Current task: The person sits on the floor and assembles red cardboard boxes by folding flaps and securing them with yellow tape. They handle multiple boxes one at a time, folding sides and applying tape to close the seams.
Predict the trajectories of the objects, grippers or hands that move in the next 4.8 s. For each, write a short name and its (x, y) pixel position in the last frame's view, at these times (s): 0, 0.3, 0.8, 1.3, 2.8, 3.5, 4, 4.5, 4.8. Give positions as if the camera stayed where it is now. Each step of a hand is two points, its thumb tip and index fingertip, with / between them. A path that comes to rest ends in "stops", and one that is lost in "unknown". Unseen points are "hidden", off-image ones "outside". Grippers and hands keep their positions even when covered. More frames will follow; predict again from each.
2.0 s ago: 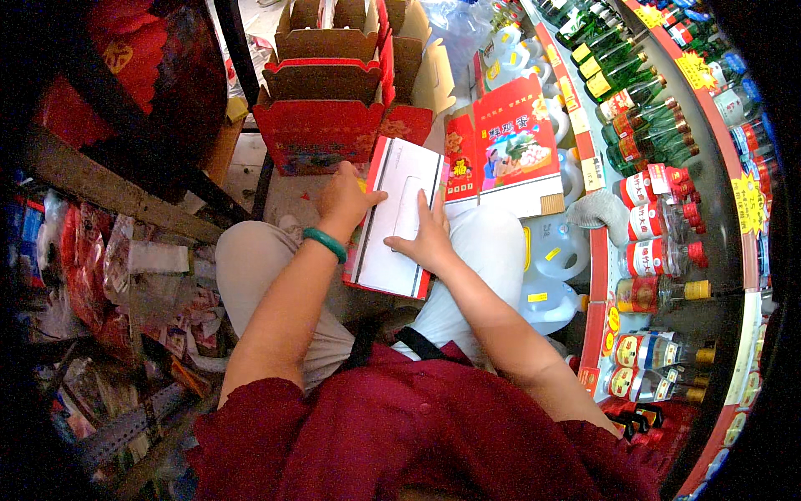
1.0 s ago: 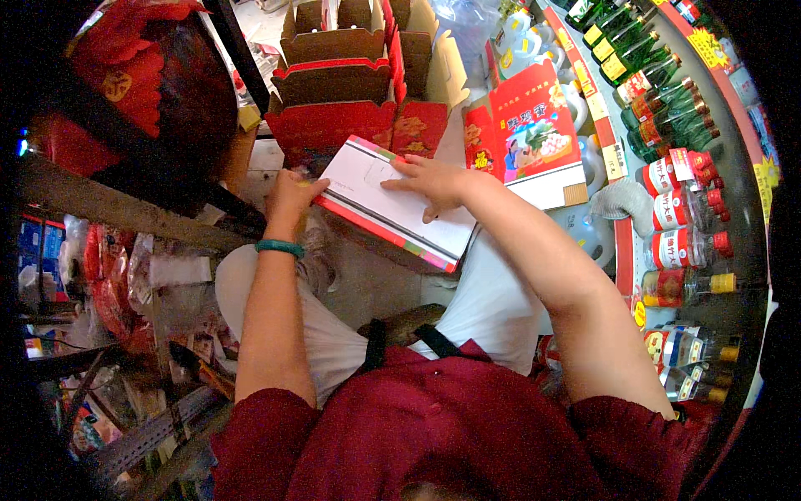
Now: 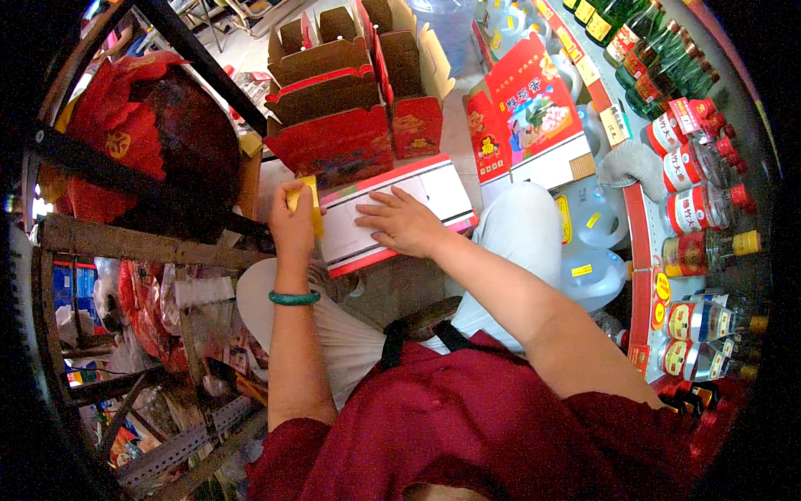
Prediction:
yellow tape roll: (307, 207) (336, 182) (364, 184) (395, 187) (293, 217) (290, 216) (273, 236) stops
left hand: (307, 188)/(300, 186) (333, 165)/(330, 164) (333, 167)/(336, 165) (398, 173)/(397, 173) (304, 210)/(301, 202) (294, 213)/(300, 196) (279, 221)/(275, 217) (281, 223)/(277, 222) (285, 217)/(282, 220)
right hand: (377, 237)/(360, 221) (375, 240)/(360, 222) (409, 197)/(404, 186) (431, 165)/(426, 156) (482, 146)/(487, 157) (504, 100)/(507, 111) (475, 146)/(480, 157) (471, 163)/(482, 161) (487, 148)/(491, 157)

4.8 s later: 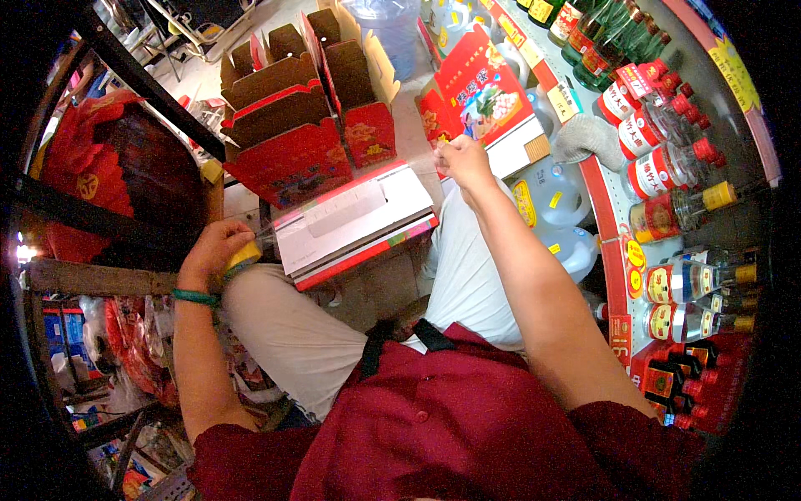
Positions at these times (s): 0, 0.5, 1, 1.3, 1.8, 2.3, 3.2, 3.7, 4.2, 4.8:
yellow tape roll: (242, 258) (242, 262) (243, 263) (244, 264) (246, 263) (256, 263) (255, 271) (267, 275) (284, 276) (285, 277)
left hand: (250, 237)/(247, 241) (250, 242)/(247, 245) (254, 243)/(251, 246) (255, 244)/(252, 248) (258, 243)/(255, 246) (265, 246)/(260, 249) (269, 250)/(263, 253) (278, 255)/(275, 256) (291, 255)/(292, 255) (291, 258)/(294, 256)
right hand: (437, 145)/(443, 152) (433, 153)/(443, 159) (430, 165)/(436, 171) (433, 167)/(439, 171) (435, 172)/(440, 175) (417, 184)/(425, 191) (357, 231)/(341, 204) (359, 233)/(339, 213) (359, 235)/(340, 212) (311, 280)/(281, 251)

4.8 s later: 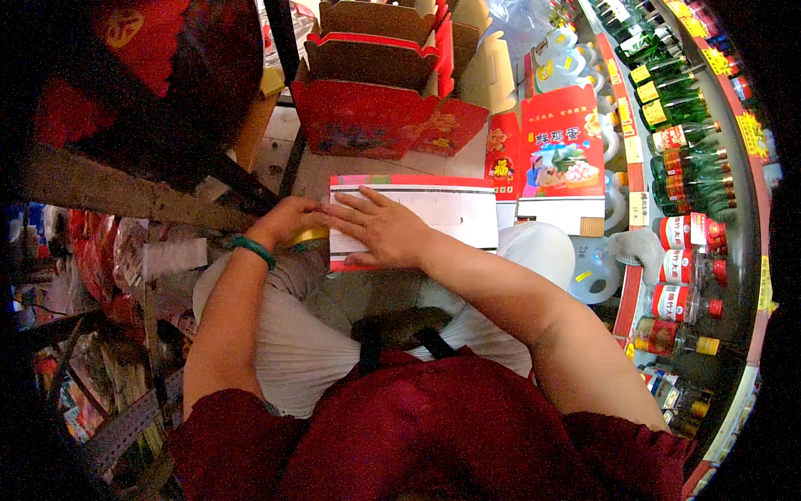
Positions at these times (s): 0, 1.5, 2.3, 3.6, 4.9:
red cardboard box with white bottom: (413, 223) (453, 196) (450, 204) (449, 194) (448, 208)
yellow tape roll: (309, 237) (381, 272) (367, 274) (366, 270) (375, 270)
left hand: (327, 220)/(327, 217) (391, 247)/(389, 239) (386, 260)/(383, 252) (385, 244)/(386, 235) (390, 248)/(388, 246)
right hand: (349, 260)/(329, 213) (408, 263)/(396, 226) (399, 250)/(398, 220) (396, 241)/(392, 220) (658, 180)/(662, 181)

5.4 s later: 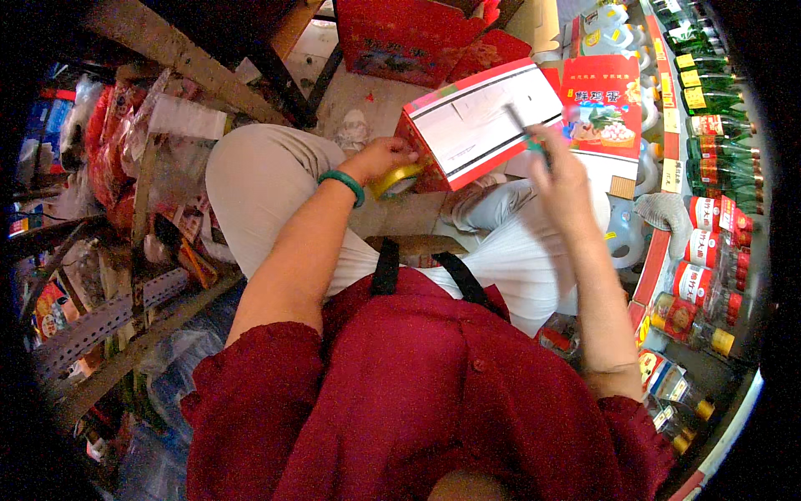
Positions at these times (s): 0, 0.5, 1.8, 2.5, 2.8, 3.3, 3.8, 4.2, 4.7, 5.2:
yellow tape roll: (398, 179) (399, 178) (396, 184) (365, 164) (368, 156) (349, 148) (359, 140) (358, 137) (364, 140) (356, 139)
green utility knife: (528, 137) (472, 175) hidden (546, 144) (624, 164) (671, 153) (680, 163) hidden hidden hidden
left hand: (417, 158)/(414, 159) (420, 157)/(416, 158) (410, 171)/(409, 169) (385, 143)/(380, 145) (380, 132)/(374, 132) (356, 119)/(351, 123) (360, 120)/(356, 121) (359, 117)/(355, 120) (370, 113)/(367, 117) (363, 109)/(361, 115)
right hand: (539, 155)/(538, 127) (480, 188)/(478, 167) (438, 178)/(442, 177) (561, 170)/(560, 164) (626, 178)/(624, 174) (669, 166)/(673, 165) (677, 168)/(679, 164) (473, 149)/(481, 130) (439, 166)/(469, 130) (437, 188)/(460, 149)

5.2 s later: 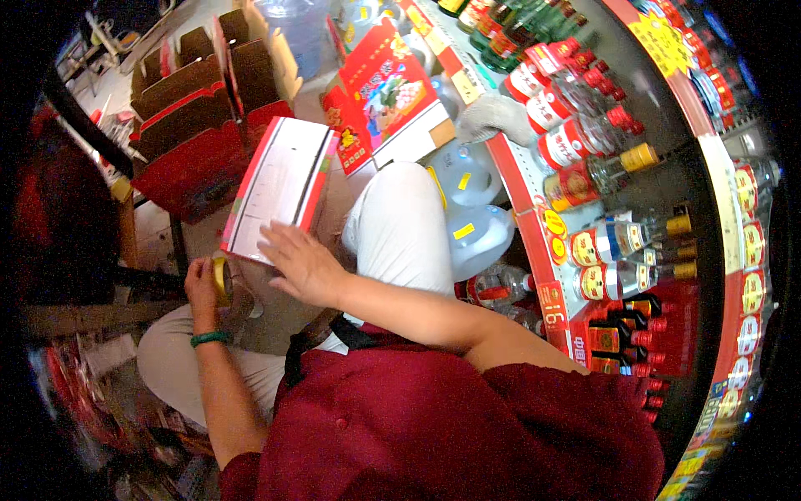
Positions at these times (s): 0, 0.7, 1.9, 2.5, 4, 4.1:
yellow tape roll: (222, 282) (222, 269) (218, 275) (233, 285) (298, 321) (298, 321)
left hand: (208, 258)/(212, 261) (207, 246)/(210, 247) (203, 253)/(206, 255) (226, 268)/(229, 270) (306, 324)/(289, 297) (306, 323)/(288, 297)
right hand: (280, 282)/(268, 245) (566, 259)/(556, 241) (543, 191)/(533, 144) (339, 260)/(336, 236) (301, 304)/(304, 294) (301, 303)/(303, 294)

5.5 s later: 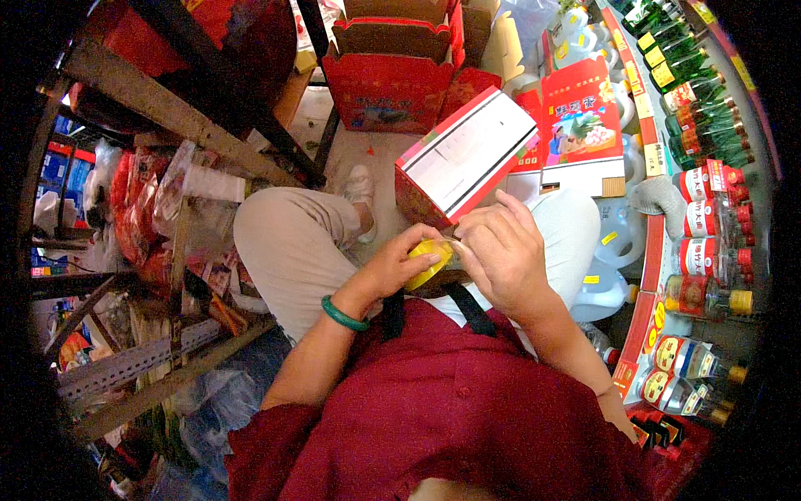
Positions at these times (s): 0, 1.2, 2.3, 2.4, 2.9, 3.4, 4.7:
red cardboard box with white bottom: (466, 157) (466, 154) (460, 160) (463, 164) (418, 196) (403, 205) (421, 178)
yellow tape roll: (427, 263) (339, 145) (355, 117) (356, 116) (335, 126) (320, 151) (339, 127)
left hand: (439, 256)/(441, 245) (343, 116)/(344, 125) (358, 94)/(359, 102) (360, 93)/(361, 101) (334, 100)/(339, 107) (314, 132)/(320, 134) (339, 111)/(340, 119)
right hand: (466, 239)/(473, 235) (428, 183)/(451, 143) (497, 115)/(513, 101) (500, 116)/(517, 106) (493, 158)/(492, 161) (474, 165)/(463, 175) (517, 173)/(518, 184)

